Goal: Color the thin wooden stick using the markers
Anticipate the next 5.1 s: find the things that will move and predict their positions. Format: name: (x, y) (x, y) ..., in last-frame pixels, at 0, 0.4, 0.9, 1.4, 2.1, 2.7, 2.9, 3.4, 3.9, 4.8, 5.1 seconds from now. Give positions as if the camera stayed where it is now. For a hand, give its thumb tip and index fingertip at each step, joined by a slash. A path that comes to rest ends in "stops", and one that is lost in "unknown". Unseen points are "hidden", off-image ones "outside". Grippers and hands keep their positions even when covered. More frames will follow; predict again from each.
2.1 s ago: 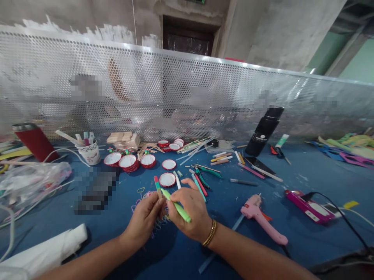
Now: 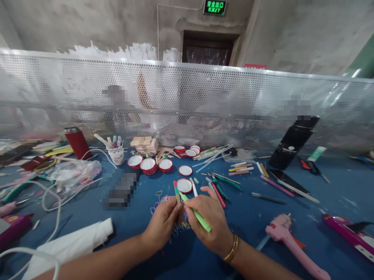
right hand: (190, 209)/(186, 209) (190, 211)/(187, 207) (190, 208)/(188, 203) (190, 208)/(189, 205) stops

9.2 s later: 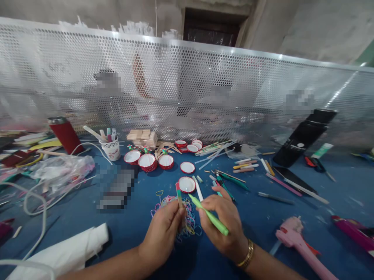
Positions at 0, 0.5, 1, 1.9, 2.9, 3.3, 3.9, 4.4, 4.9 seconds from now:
light green marker: (209, 215) (196, 215) (198, 217) (201, 221) (210, 214) (209, 212) (204, 219) stops
right hand: (203, 212)/(202, 213) (198, 212)/(191, 213) unknown

